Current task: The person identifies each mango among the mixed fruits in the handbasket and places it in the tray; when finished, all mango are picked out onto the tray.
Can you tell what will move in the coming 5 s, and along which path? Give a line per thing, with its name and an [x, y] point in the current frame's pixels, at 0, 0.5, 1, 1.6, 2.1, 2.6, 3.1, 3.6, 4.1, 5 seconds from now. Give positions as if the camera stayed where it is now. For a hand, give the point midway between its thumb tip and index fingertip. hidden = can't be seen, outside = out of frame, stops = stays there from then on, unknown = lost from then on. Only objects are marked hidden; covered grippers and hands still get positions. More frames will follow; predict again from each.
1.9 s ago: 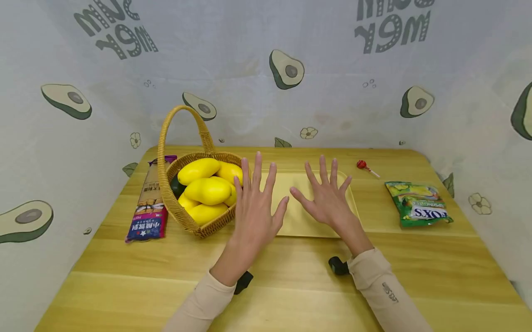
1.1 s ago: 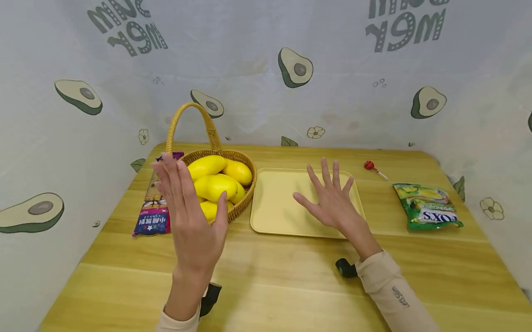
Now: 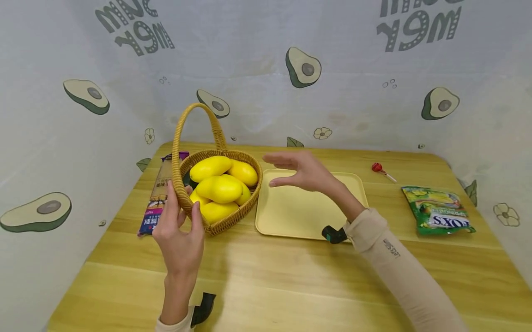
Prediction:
yellow mango: [210, 168] [210, 168] [210, 168] [210, 167] [211, 166] [217, 160] [252, 154] [275, 162] [282, 167] [285, 173]
right hand: [277, 172] [241, 159] [229, 158] [225, 161] [226, 162] [234, 155] [271, 153] [293, 163] [301, 168] [303, 174]

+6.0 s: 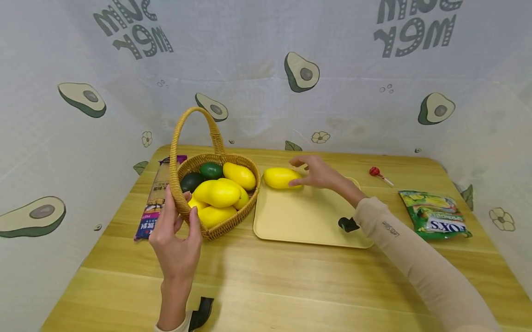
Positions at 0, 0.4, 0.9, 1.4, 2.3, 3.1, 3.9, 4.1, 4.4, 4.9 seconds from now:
yellow mango: [217, 193] [217, 193] [217, 193] [217, 193] [216, 194] [218, 192] [233, 177] [243, 176] [256, 175] [274, 179]
right hand: [300, 173] [295, 153] [273, 166] [239, 187] [215, 191] [220, 192] [240, 177] [250, 176] [264, 175] [283, 178]

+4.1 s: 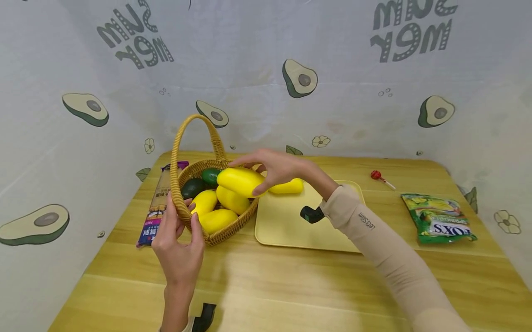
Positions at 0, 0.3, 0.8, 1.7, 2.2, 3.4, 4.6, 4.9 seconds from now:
yellow mango: [242, 182] [254, 181] [272, 184] [283, 203] [284, 209] [284, 209] [282, 213] [280, 213]
right hand: [249, 181] [263, 180] [283, 183] [298, 202] [298, 206] [299, 207] [303, 207] [308, 202]

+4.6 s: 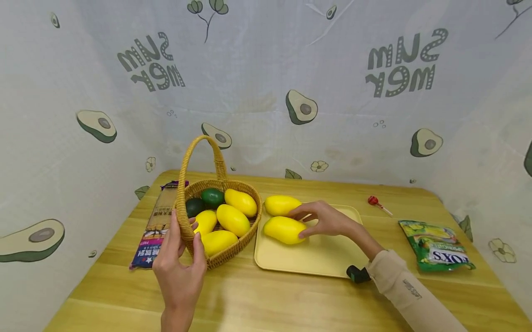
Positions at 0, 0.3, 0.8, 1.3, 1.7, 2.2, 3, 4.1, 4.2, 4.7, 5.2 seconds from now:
yellow mango: [240, 203] [240, 203] [240, 203] [240, 203] [240, 203] [240, 203] hidden [241, 191] [243, 192] [251, 197] [262, 211]
right hand: [303, 227] [308, 222] [291, 199] [264, 185] [248, 182] [241, 187] unknown

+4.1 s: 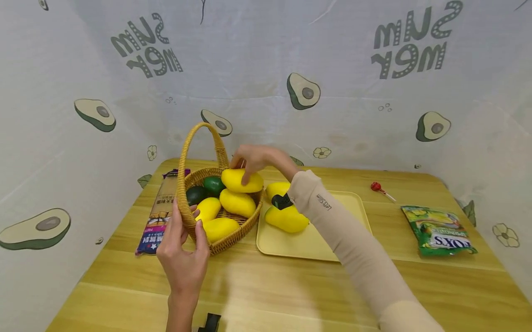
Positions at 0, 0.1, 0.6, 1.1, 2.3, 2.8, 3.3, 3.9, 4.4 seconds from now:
yellow mango: [242, 181] [243, 181] [252, 186] [263, 201] [287, 236] stops
right hand: [244, 178] [246, 178] [256, 184] [272, 200] [301, 237] stops

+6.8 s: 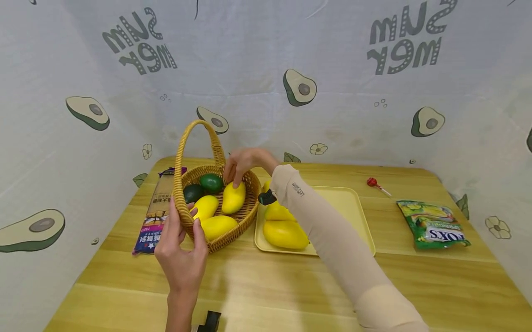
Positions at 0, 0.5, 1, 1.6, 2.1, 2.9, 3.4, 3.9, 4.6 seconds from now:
yellow mango: [234, 197] [231, 200] [233, 200] [235, 193] [244, 190] [279, 187] [311, 189] [329, 188] [329, 191]
right hand: [236, 184] [238, 193] [238, 194] [244, 189] [251, 184] [288, 181] [322, 184] [340, 183] [339, 187]

